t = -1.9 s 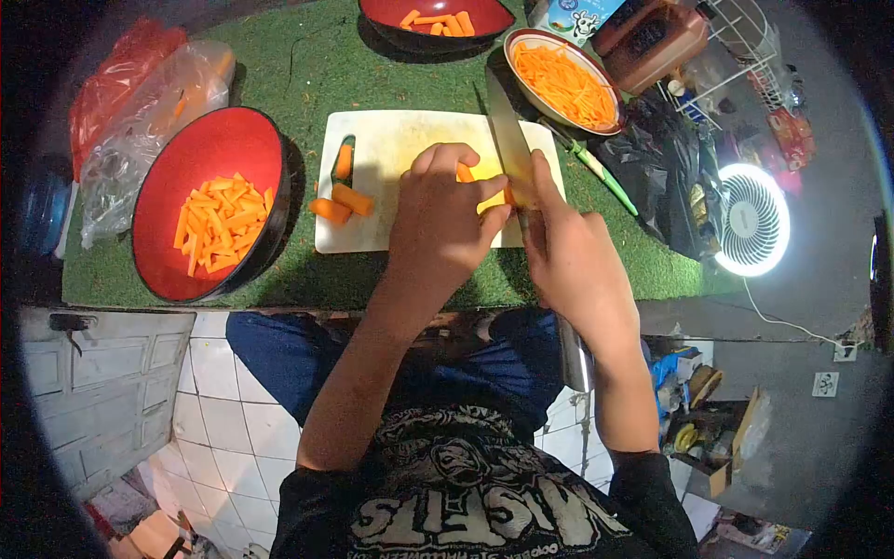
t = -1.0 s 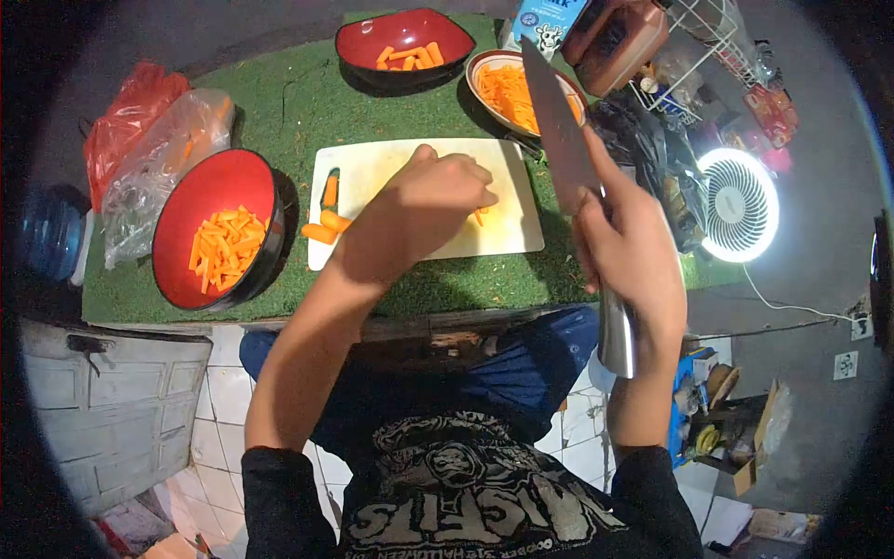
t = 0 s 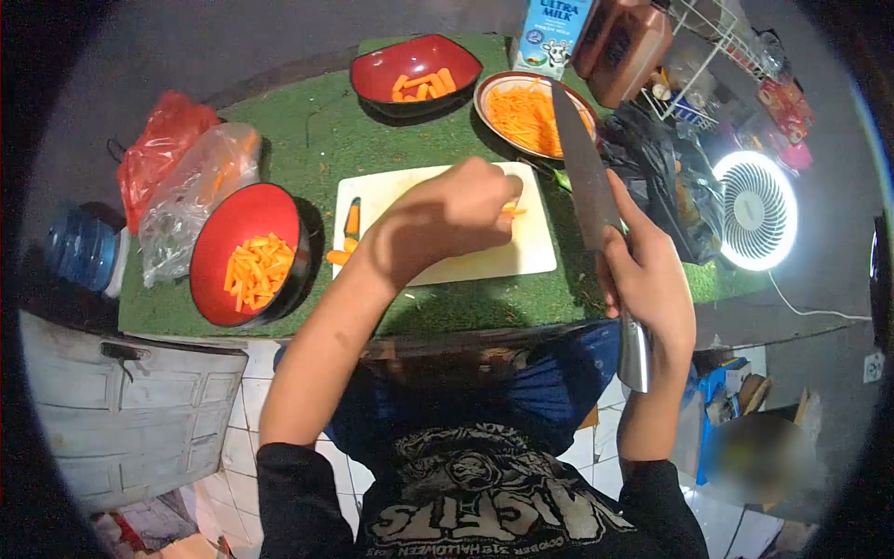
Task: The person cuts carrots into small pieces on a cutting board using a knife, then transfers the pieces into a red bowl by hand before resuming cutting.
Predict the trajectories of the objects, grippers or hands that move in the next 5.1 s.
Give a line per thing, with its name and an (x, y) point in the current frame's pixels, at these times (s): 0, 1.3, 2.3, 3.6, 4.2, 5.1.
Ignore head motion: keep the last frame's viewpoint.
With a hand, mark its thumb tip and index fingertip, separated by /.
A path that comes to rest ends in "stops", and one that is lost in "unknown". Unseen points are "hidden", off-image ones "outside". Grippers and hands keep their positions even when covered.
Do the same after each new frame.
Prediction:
large steel chef's knife: (594, 203) (260, 215) (486, 212) (474, 220) (466, 208) (456, 202)
bunch of carrot sticks: (511, 211) (249, 234) hidden hidden hidden hidden
left hand: (500, 218)/(492, 201) (231, 280)/(232, 230) (456, 237)/(445, 208) stops
right hand: (610, 236)/(604, 183) (305, 250)/(287, 226) (512, 259)/(510, 189) (498, 287)/(489, 211) (480, 253)/(485, 185) (469, 244)/(476, 182)

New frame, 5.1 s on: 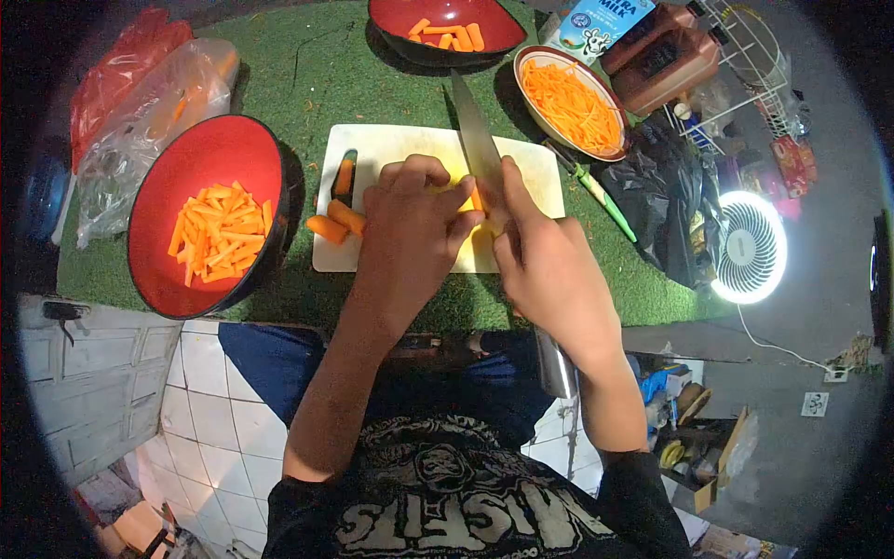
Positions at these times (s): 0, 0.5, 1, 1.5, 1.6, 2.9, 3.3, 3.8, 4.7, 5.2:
large steel chef's knife: (489, 182) (483, 170) (481, 177) (473, 168) (476, 172) (616, 259) (612, 257) (509, 214) (244, 140) (497, 88)
halved carrot piece: (475, 197) (475, 197) (475, 202) (462, 205) (465, 205) (500, 198) (504, 200) (218, 209) (216, 180) hidden
left hand: (473, 222)/(469, 189) (467, 221)/(466, 191) (467, 219)/(467, 189) (458, 219)/(464, 187) (462, 219)/(466, 186) (479, 199)/(483, 182) (486, 202)/(489, 186) (194, 233)/(205, 204) (188, 225)/(198, 157) (241, 217)/(253, 171)
right hand: (497, 235)/(516, 163) (489, 224)/(498, 159) (484, 233)/(509, 166) (482, 224)/(502, 155) (487, 233)/(507, 164) (630, 303)/(628, 238) (625, 302)/(623, 239) (550, 291)/(535, 196) (288, 217)/(267, 184) (531, 154)/(507, 82)

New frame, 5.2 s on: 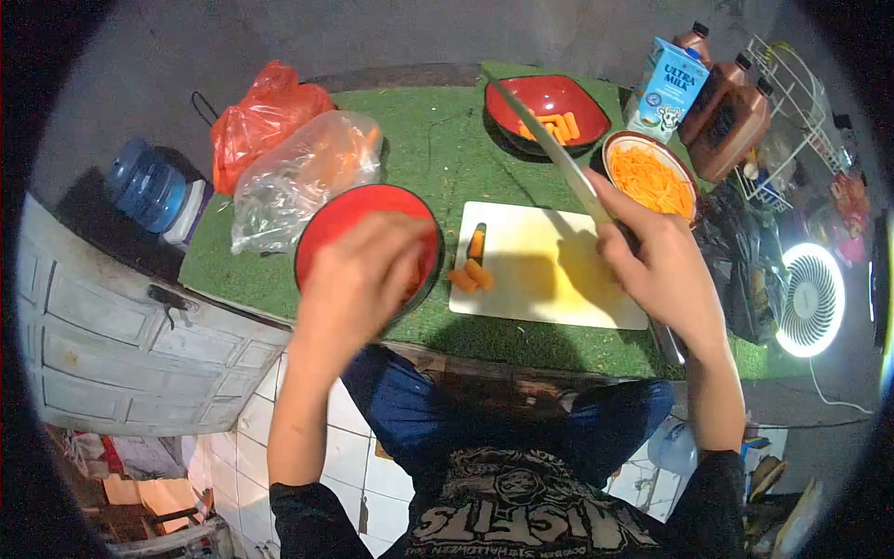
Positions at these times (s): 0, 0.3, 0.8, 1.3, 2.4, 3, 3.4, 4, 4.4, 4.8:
large steel chef's knife: (583, 189) (626, 228) (651, 238) (652, 245) (632, 266) (643, 273) (640, 273) (605, 267) (594, 256) (591, 256)
thick carrot chunk: (479, 274) (479, 274) (479, 274) (479, 274) (479, 274) (479, 274) (496, 270) (569, 268) (577, 269) (579, 266)
short carrot chunk: (462, 281) hidden hidden hidden hidden (486, 282) (468, 281) (442, 280) stops
left hand: (410, 262)/(422, 233) (497, 295)/(490, 259) (485, 285)/(498, 236) (492, 280)/(511, 246) (495, 297)/(526, 271) (491, 295)/(496, 249) (518, 281)/(519, 220) (579, 284)/(565, 249) stops
right hand: (605, 235)/(589, 183) (645, 275)/(635, 221) (668, 295)/(660, 238) (671, 297)/(663, 247) (654, 316)/(649, 265) (659, 321)/(655, 273) (658, 325)/(654, 277) (614, 317)/(621, 254) (607, 317)/(615, 250) (604, 324)/(609, 251)

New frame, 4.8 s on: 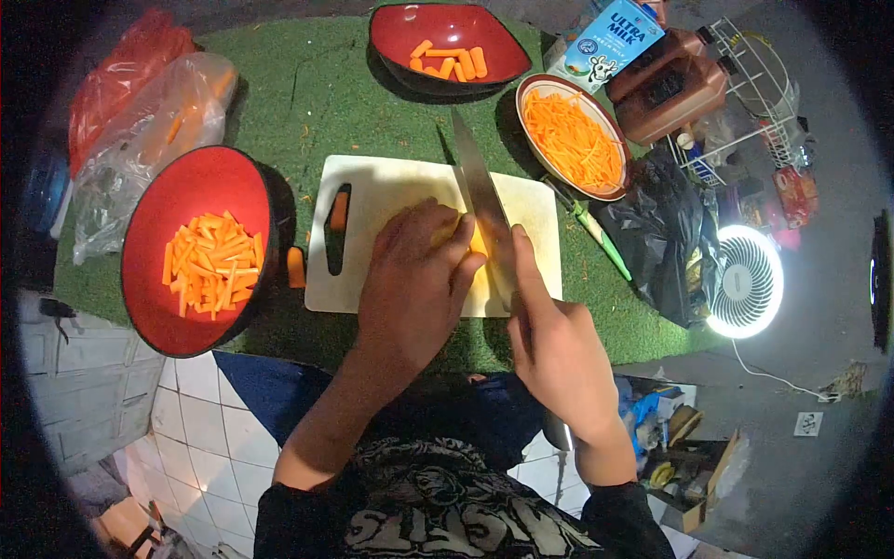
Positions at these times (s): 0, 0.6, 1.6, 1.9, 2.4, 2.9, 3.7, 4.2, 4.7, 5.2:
large steel chef's knife: (496, 231) (487, 229) (571, 259) (578, 260) (584, 269) (558, 270) (510, 261) (524, 251) (496, 229) (502, 252)
thick carrot chunk: (476, 238) (475, 239) (449, 249) (459, 250) (475, 253) (487, 255) stops
left hand: (474, 261)/(466, 222) (471, 258)/(467, 240) (498, 251)/(497, 200) (538, 210)/(553, 197) (503, 242)/(497, 230) (477, 270)/(485, 231) (485, 276)/(483, 244) (476, 281)/(477, 246) stops
right hand: (511, 319)/(522, 227) (507, 322)/(512, 227) (586, 300)/(584, 223) (595, 302)/(592, 222) (599, 309)/(601, 241) (569, 320)/(574, 256) (518, 363)/(550, 266) (523, 319)/(548, 229) (501, 307)/(514, 224) (508, 314)/(521, 235)

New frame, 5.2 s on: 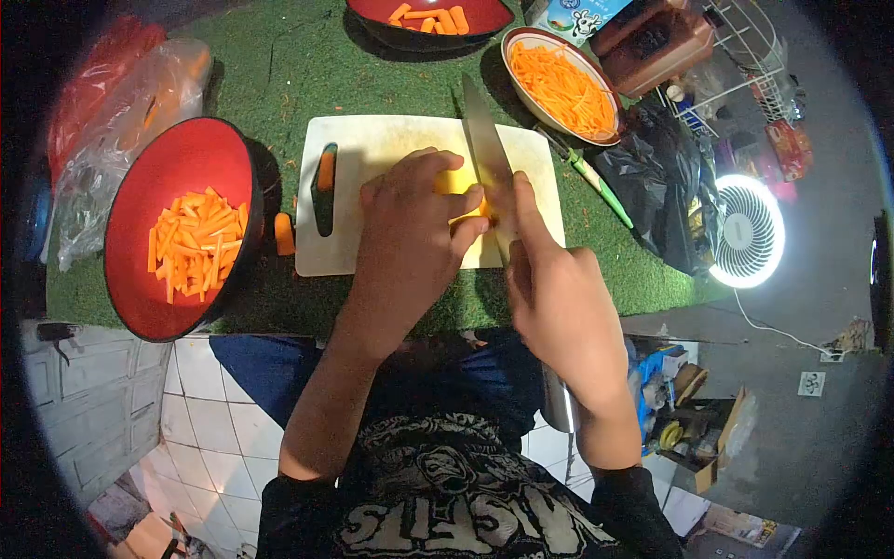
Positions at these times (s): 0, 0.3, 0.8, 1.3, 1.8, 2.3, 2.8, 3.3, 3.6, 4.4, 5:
large steel chef's knife: (500, 196) (488, 179) (609, 186) (365, 122) (208, 155) outside (638, 106) (587, 109) (531, 182) (485, 205) (475, 205)
thick carrot chunk: (482, 204) (483, 209) (484, 218) (440, 195) (440, 195) (440, 195) (440, 195) (440, 195) (440, 195) (448, 202) (448, 203)
left hand: (479, 228)/(473, 201) (475, 230)/(472, 206) (461, 221)/(488, 194) (152, 231)/(148, 202) (168, 263)/(165, 186) (151, 215)/(159, 145) (403, 189)/(386, 180) (134, 213)/(125, 184) (429, 238)/(417, 194) (441, 224)/(433, 182) (438, 222)/(436, 189)
right hand: (512, 262)/(519, 177) (502, 247)/(507, 170) (613, 238)/(625, 161) (451, 245)/(372, 135) (275, 198)/(251, 184) (533, 39)/outside (661, 173)/(655, 119) (620, 177)/(610, 123) (562, 231)/(552, 154) (494, 304)/(512, 197) (491, 307)/(504, 206)

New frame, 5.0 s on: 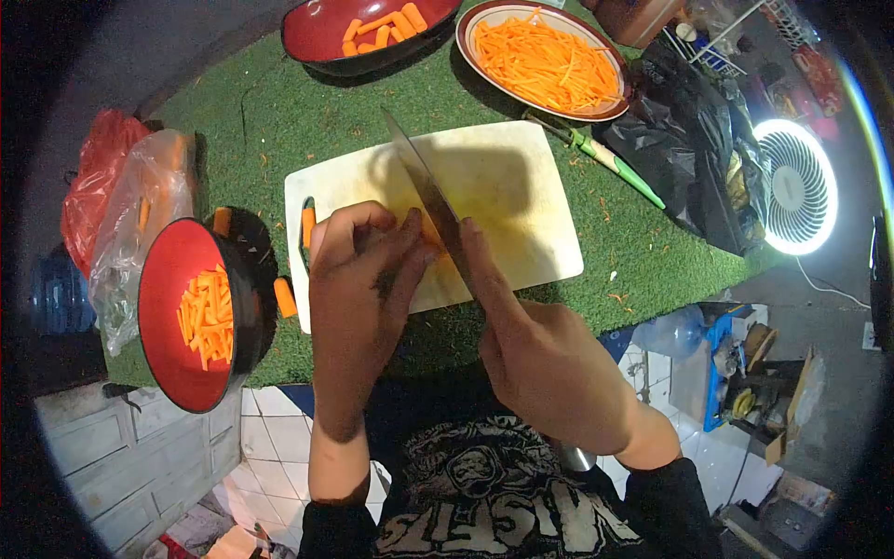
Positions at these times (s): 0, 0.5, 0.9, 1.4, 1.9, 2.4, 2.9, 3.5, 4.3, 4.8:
large steel chef's knife: (451, 238) (452, 209) (426, 226) (424, 209) (416, 236) (412, 210) (551, 222) (583, 242) (189, 327) (171, 225)
thick carrot chunk: (430, 235) (428, 238) (423, 237) (425, 236) (423, 236) (420, 240) (447, 228) (347, 254) (168, 315) hidden
left hand: (424, 258)/(414, 223) (427, 261)/(412, 226) (424, 265)/(411, 228) (423, 267)/(408, 240) (426, 266)/(411, 225) (415, 263)/(406, 235) (414, 238)/(443, 211) (431, 226)/(433, 213) (154, 384)/(116, 325) (169, 361)/(154, 316)
right hand: (490, 342)/(481, 234) (481, 297)/(478, 174) (475, 315)/(448, 208) (456, 278)/(448, 171) (465, 314)/(433, 202) (445, 254)/(407, 162) (586, 289)/(572, 174) (615, 302)/(599, 207) (283, 401)/(224, 353) (233, 291)/(194, 239)

